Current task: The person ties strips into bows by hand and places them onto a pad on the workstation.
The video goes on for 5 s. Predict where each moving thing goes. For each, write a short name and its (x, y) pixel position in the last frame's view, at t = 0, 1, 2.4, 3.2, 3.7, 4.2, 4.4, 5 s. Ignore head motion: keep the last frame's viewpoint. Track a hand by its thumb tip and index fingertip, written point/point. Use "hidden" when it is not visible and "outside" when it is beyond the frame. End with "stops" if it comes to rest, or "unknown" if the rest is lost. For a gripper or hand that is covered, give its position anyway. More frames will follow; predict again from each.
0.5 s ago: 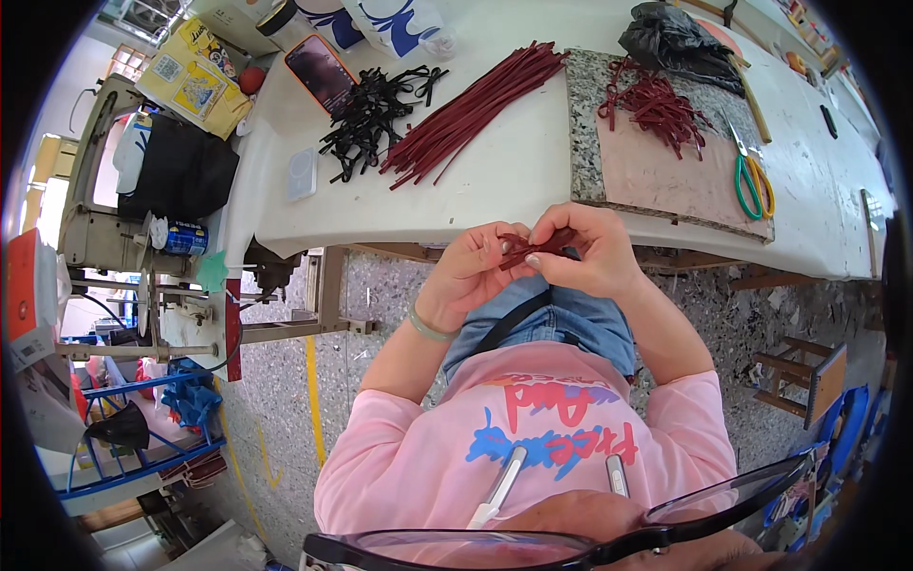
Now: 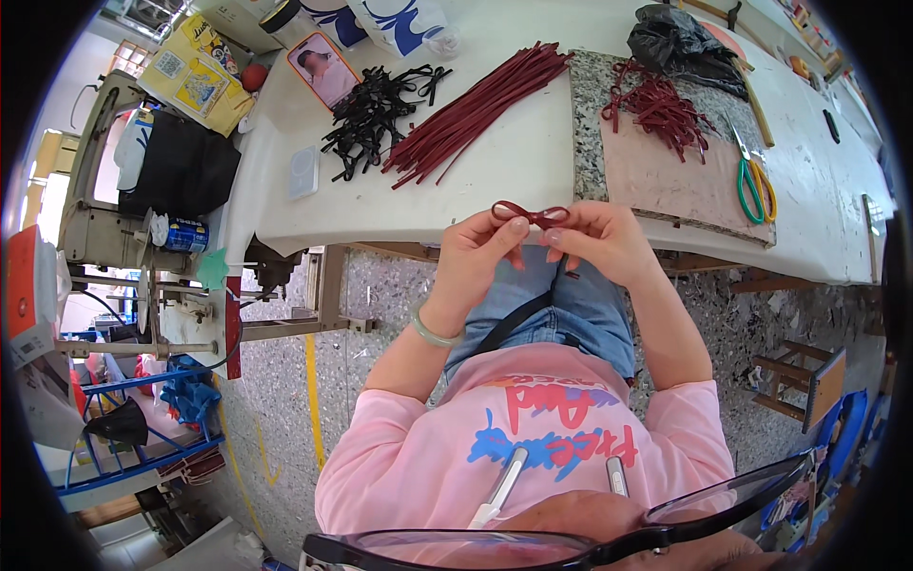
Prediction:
dark red ribbon bow: (531, 217) (535, 219) (553, 207) (548, 218) (557, 219) (560, 236) (562, 226) (555, 209)
left hand: (519, 228)/(526, 217) (541, 227)/(544, 216) (512, 202)/(526, 199) (553, 227)/(556, 221) (529, 209)/(540, 216) (528, 210)/(542, 227) (524, 206)/(540, 220) (545, 214)/(545, 216)
right hand: (556, 237)/(545, 223) (573, 215)/(562, 220) (593, 194)/(580, 183) (582, 217)/(579, 201) (576, 224)/(569, 198) (554, 249)/(553, 231) (557, 243)/(553, 225) (585, 206)/(580, 183)

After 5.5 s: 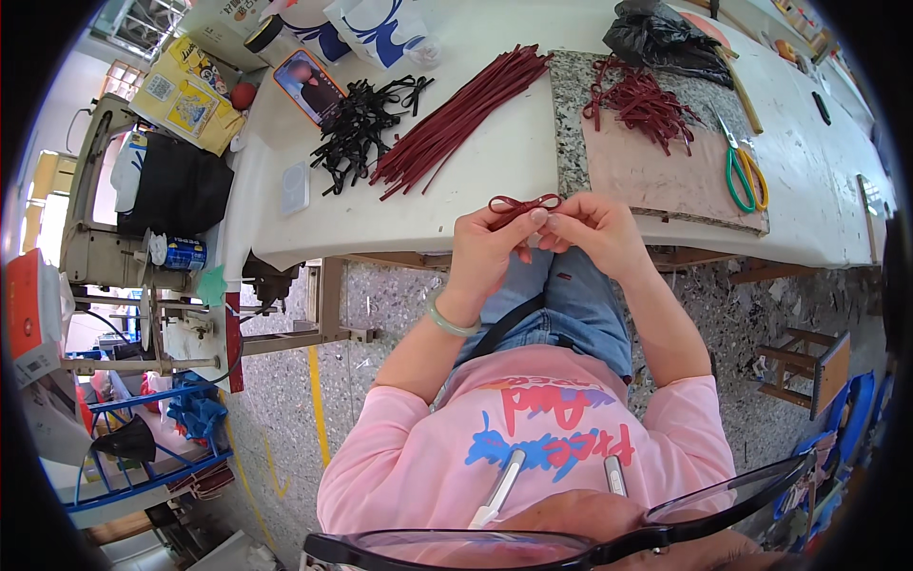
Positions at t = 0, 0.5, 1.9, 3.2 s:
dark red ribbon bow: (524, 206) (598, 125) hidden hidden
white paper bag with blue deer print: (379, 30) (379, 30) (379, 30) (381, 10)
left hand: (537, 213)/(541, 211) (521, 188)/(504, 161) (529, 188)/(519, 172) (387, 45)/(367, 44)
right hand: (553, 221)/(549, 222) (619, 151)/(615, 142) (633, 125)/(649, 84) (669, 134)/(678, 119)

